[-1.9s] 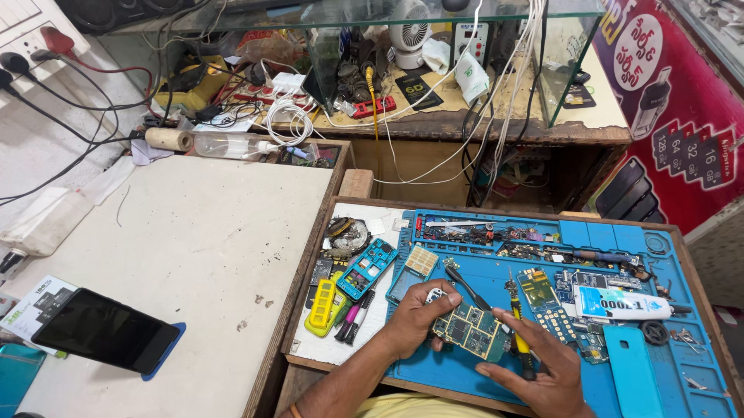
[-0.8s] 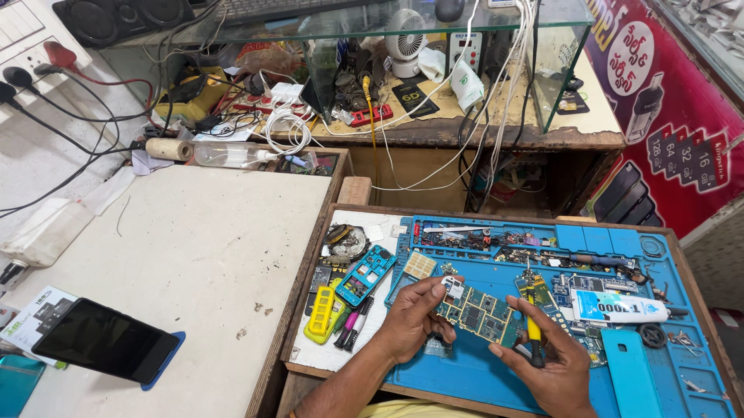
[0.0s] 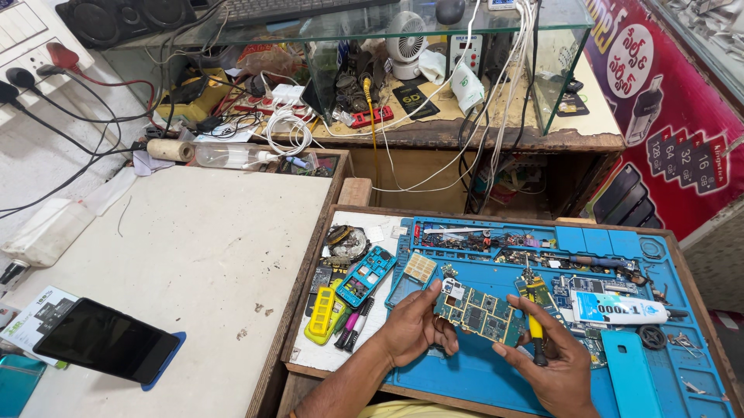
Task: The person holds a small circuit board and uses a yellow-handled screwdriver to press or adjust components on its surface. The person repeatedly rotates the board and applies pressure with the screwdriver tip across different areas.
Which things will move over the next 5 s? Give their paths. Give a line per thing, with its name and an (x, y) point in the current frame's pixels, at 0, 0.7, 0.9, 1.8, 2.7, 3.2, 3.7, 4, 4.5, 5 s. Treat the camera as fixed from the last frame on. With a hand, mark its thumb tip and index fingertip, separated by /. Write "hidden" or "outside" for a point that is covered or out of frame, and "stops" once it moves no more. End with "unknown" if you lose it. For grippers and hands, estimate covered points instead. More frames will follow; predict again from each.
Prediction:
green phone circuit board: (480, 315) (477, 315) (475, 312) (448, 272) (460, 275) (470, 291) (472, 294) (466, 294) stops
yellow-handled screwdriver: (535, 323) (533, 323) (535, 322) (541, 331) (526, 329) (493, 351) (503, 339) (500, 343) (507, 346) (507, 346)
left hand: (434, 280)/(460, 304) (430, 283)/(460, 306) (428, 281)/(460, 305) (404, 264)/(446, 279) (421, 270)/(444, 267) (441, 283)/(457, 282) (442, 286)/(457, 287) (435, 281)/(452, 283) (433, 279)/(447, 278) (433, 279)/(441, 264)
right hand: (502, 352)/(522, 300) (500, 351)/(520, 300) (501, 350)/(522, 299) (525, 331)/(527, 304) (525, 338)/(519, 313) (490, 360)/(484, 332) (498, 351)/(493, 323) (497, 354)/(492, 328) (505, 351)/(496, 331) (502, 352)/(490, 333)

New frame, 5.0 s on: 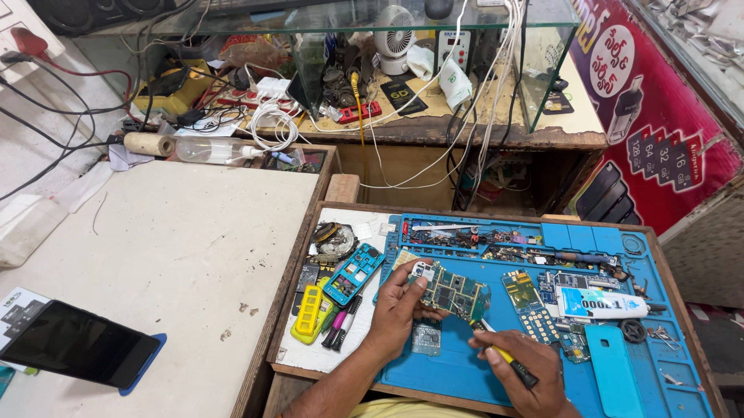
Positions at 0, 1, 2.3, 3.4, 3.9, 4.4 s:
yellow-handled screwdriver: (496, 345) (499, 342) (498, 332) (496, 337) (498, 341) (508, 333)
left hand: (422, 277)/(431, 263) (432, 286)/(424, 255) (447, 309)/(425, 259) (450, 313)/(431, 264) (450, 311)/(431, 263) (456, 327)/(440, 277)
right hand: (491, 350)/(479, 331) (497, 347)/(483, 327) (493, 342)/(488, 312) (493, 345)/(484, 321) (495, 347)/(484, 326) (505, 342)/(500, 311)

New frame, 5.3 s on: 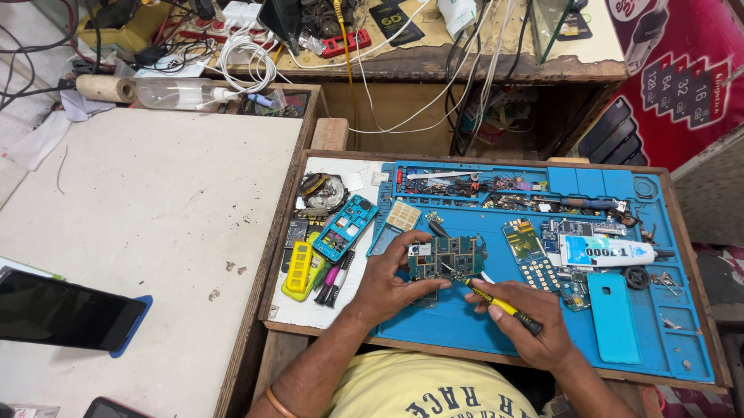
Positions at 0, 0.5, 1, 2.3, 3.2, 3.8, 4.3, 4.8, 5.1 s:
green phone circuit board: (446, 258) (451, 261) (448, 258) (440, 255) (447, 263) (440, 259) (422, 233) (427, 249) (434, 256)
yellow-handled screwdriver: (492, 300) (503, 286) (497, 295) (493, 311) (490, 308) (495, 314) (509, 306) (504, 300) (498, 296)
left hand: (443, 286)/(429, 237) (448, 289)/(434, 239) (444, 285)/(430, 237) (439, 284)/(422, 235) (441, 290)/(429, 237) (437, 284)/(422, 234) (419, 253)/(388, 199) (423, 257)/(412, 223) (426, 263)/(425, 236)
right hand: (492, 309)/(476, 281) (500, 294)/(492, 262) (495, 304)/(485, 272) (494, 320)/(479, 290) (490, 318)/(478, 289) (495, 321)/(482, 296) (502, 311)/(493, 291) (498, 311)/(496, 282) (492, 308)/(489, 278)

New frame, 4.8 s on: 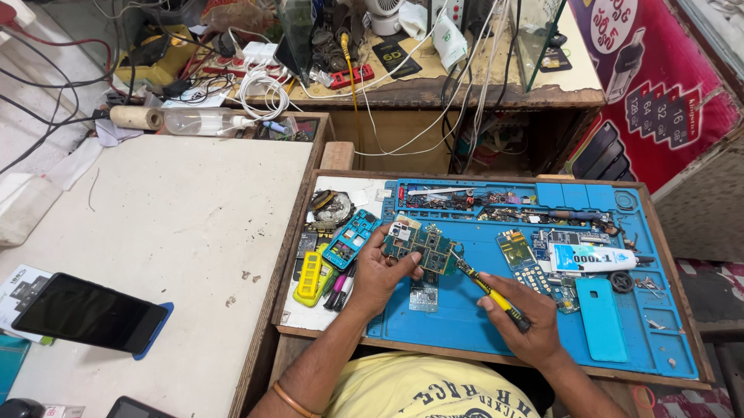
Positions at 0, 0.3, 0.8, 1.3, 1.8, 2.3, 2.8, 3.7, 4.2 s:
green phone circuit board: (421, 248) (427, 254) (431, 261) (426, 260) (429, 262) (431, 263) (412, 233) (420, 243) (431, 253)
yellow-handled screwdriver: (492, 293) (486, 289) (481, 293) (491, 292) (490, 292) (511, 275) (503, 286) (496, 290) (482, 295)
left hand: (417, 255)/(407, 225) (420, 260)/(419, 236) (423, 264)/(421, 243) (420, 264)/(419, 242) (424, 269)/(423, 242) (425, 267)/(422, 240) (418, 260)/(390, 211) (424, 268)/(402, 233) (433, 280)/(417, 241)
right hand: (487, 303)/(484, 276) (481, 300)/(477, 273) (479, 303)/(473, 279) (490, 302)/(482, 278) (486, 300)/(480, 275) (507, 281)/(504, 256) (496, 290)/(491, 271) (488, 297)/(487, 268) (477, 303)/(470, 275)

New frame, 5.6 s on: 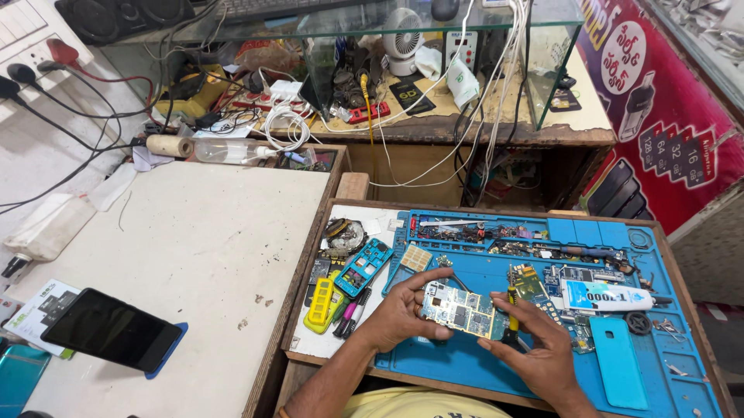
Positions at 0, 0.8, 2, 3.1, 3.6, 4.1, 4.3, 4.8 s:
green phone circuit board: (463, 311) (472, 311) (473, 307) (472, 308) (471, 309) (469, 313) (467, 315) (439, 275)
yellow-handled screwdriver: (513, 317) (519, 312) (528, 316) (524, 313) (523, 313) (519, 317) (518, 319) (523, 331)
left hand: (443, 336)/(449, 274) (433, 304)/(451, 299) (429, 294)/(443, 289) (443, 308)/(442, 311) (441, 309)/(440, 312) (446, 334)/(446, 270) (448, 338)/(450, 282) (435, 299)/(416, 261)
right hand: (484, 346)/(495, 301) (488, 345)/(503, 291) (489, 342)/(509, 296) (486, 341)/(507, 297) (484, 343)/(506, 298) (484, 349)/(502, 299) (484, 348)/(502, 296) (500, 337)/(503, 309)

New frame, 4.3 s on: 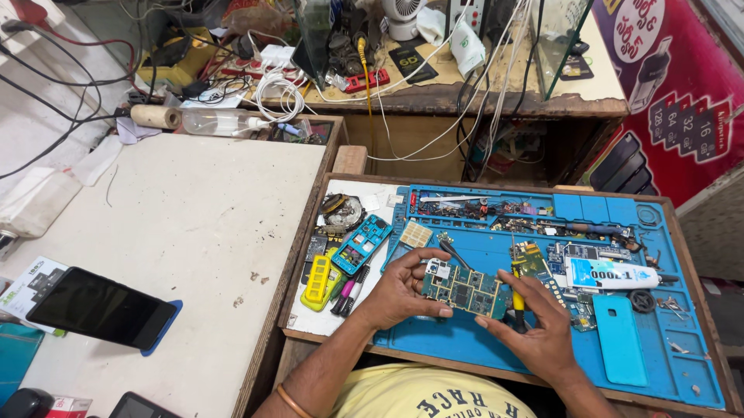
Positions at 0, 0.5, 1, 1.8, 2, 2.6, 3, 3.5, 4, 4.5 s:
green phone circuit board: (466, 290) (438, 250) (454, 264) (451, 262) (454, 267) (459, 288) (461, 291) (461, 296) (455, 274) (453, 271)
yellow-handled screwdriver: (517, 294) (522, 306) (505, 313) (498, 312) (495, 314) (488, 321) (489, 323) (486, 323) (508, 312) (504, 311)
left hand: (446, 313)/(449, 257) (433, 275)/(415, 236) (444, 290)/(435, 242) (440, 283)/(430, 237) (439, 278)/(434, 238) (450, 291)/(457, 287) (450, 292)/(453, 290) (450, 295)/(453, 290) (437, 272)/(444, 264) (438, 271)/(435, 233)
right hand: (482, 323)/(502, 272) (498, 311)/(503, 284) (496, 316)/(494, 292) (489, 317)/(483, 298) (486, 317)/(478, 302) (477, 327)/(469, 311) (476, 326)/(473, 308) (475, 328)/(470, 309) (493, 314)/(494, 297) (491, 313)/(493, 292)

